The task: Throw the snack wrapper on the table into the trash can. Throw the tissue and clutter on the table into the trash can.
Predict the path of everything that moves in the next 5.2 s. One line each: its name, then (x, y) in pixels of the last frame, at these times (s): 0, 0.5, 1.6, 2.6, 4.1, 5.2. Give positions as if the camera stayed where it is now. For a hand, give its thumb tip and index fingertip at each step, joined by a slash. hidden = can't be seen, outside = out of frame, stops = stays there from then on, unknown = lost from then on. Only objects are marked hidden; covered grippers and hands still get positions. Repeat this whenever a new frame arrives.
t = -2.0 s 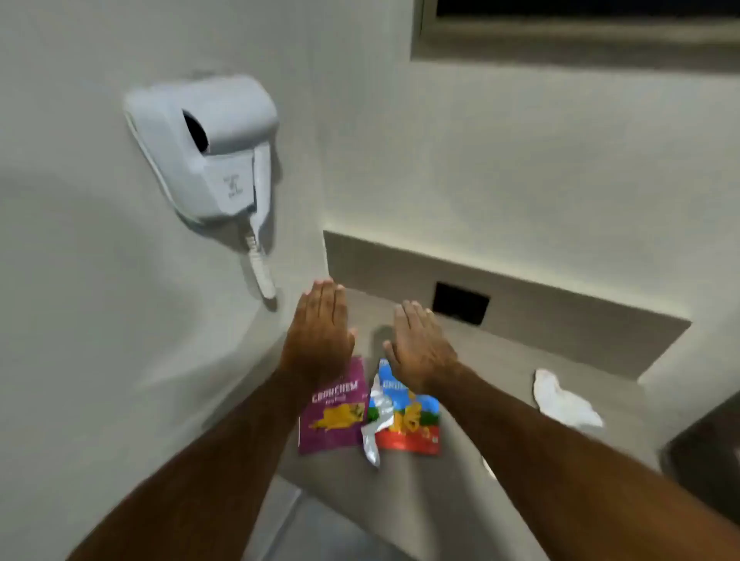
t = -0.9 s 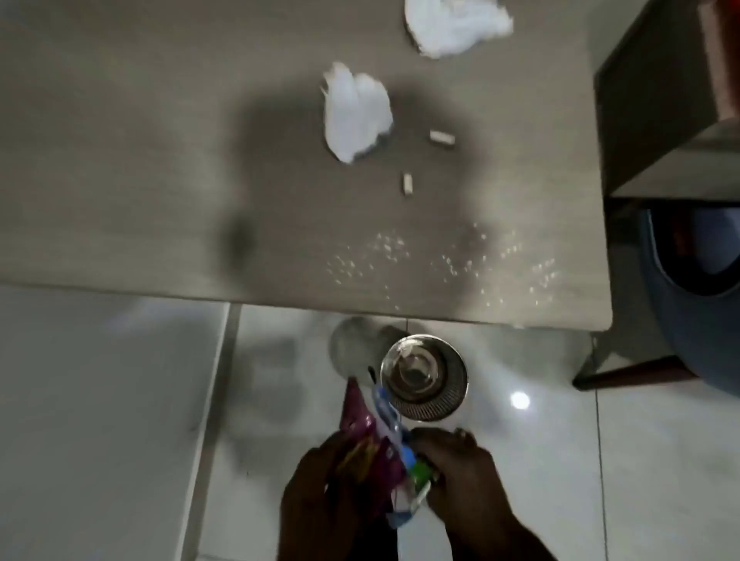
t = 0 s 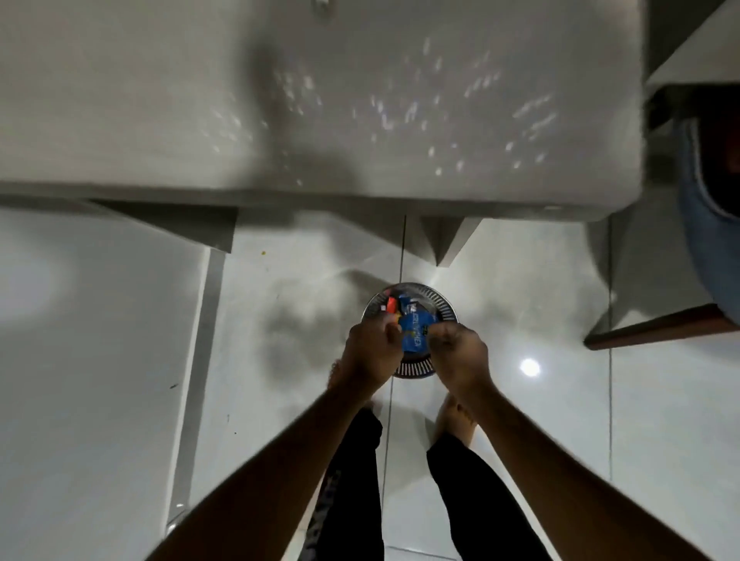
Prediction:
white tissue: outside outside (364, 316) hidden hidden hidden
white tissue: outside outside (375, 291) hidden hidden hidden
left hand: (393, 327)/(398, 329) outside (338, 307)/(357, 314) (388, 328)/(394, 327) (361, 319)/(366, 313) (439, 329)/(440, 337)
right hand: (437, 330)/(425, 341) outside (360, 301)/(363, 285) (441, 356)/(440, 343) (428, 336)/(423, 342) (480, 341)/(470, 348)

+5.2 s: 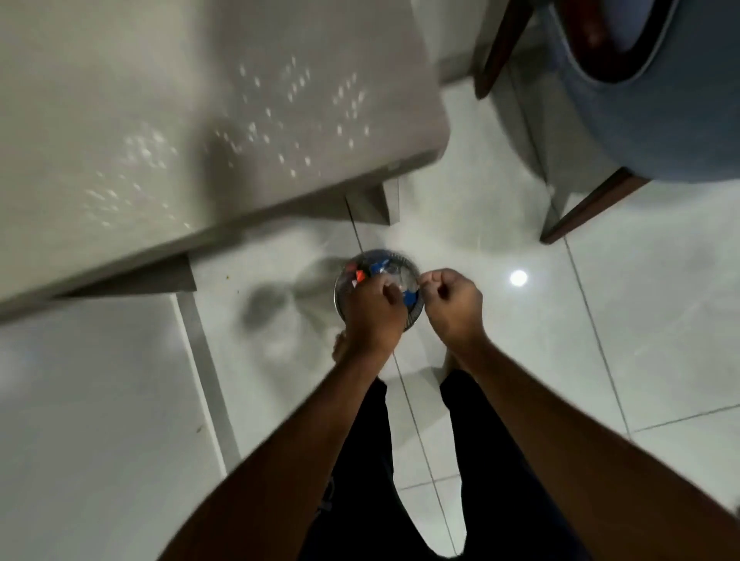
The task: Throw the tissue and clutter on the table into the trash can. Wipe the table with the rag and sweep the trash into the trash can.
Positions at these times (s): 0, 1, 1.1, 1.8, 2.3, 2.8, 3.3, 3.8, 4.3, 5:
red rag: hidden outside outside outside (440, 304) (435, 296) (438, 259) (296, 47) outside (326, 342)
metal mesh trash can: (379, 291) (379, 291) (379, 291) (379, 291) (381, 289) (385, 290) (340, 308) (311, 329) (290, 352) (288, 374)
left hand: (389, 284)/(394, 290) outside outside outside (379, 320)/(365, 308) (371, 326)/(370, 318) (310, 356)/(323, 339) (254, 347)/(291, 360) (229, 391)/(249, 389) (228, 377)/(248, 377)
right hand: (430, 280)/(424, 290) outside unknown

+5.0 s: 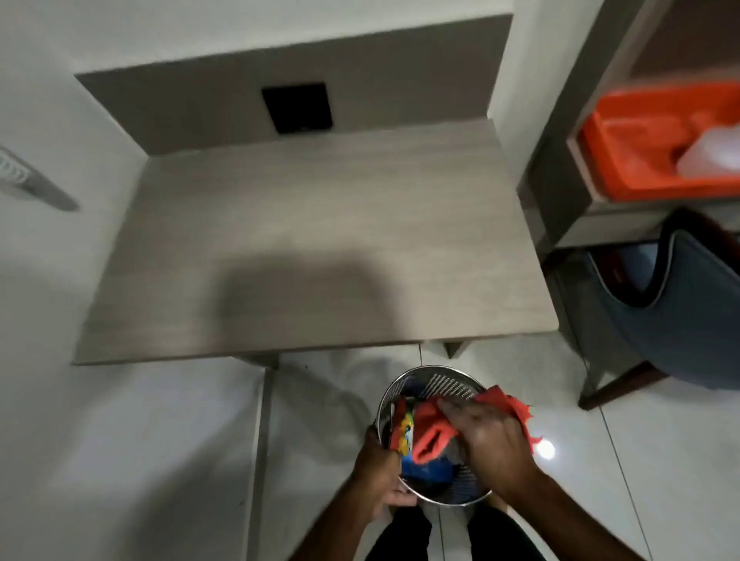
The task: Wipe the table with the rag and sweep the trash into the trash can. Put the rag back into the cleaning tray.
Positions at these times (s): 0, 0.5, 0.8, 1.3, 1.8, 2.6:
red rag: (462, 422) (480, 439) (480, 447) (501, 392) (712, 277) (647, 142)
metal mesh trash can: (437, 436) (462, 429) (459, 434) (495, 438) (495, 438) hidden
left hand: (405, 427)/(404, 434) (449, 436)/(443, 438) (435, 453)/(438, 446) (510, 397)/(498, 391) outside (644, 109)/(649, 108)
right hand: (468, 464)/(447, 422) (472, 445)/(473, 413) (473, 450)/(479, 423) (495, 448)/(523, 397) (702, 314)/(680, 281) (668, 160)/(660, 156)

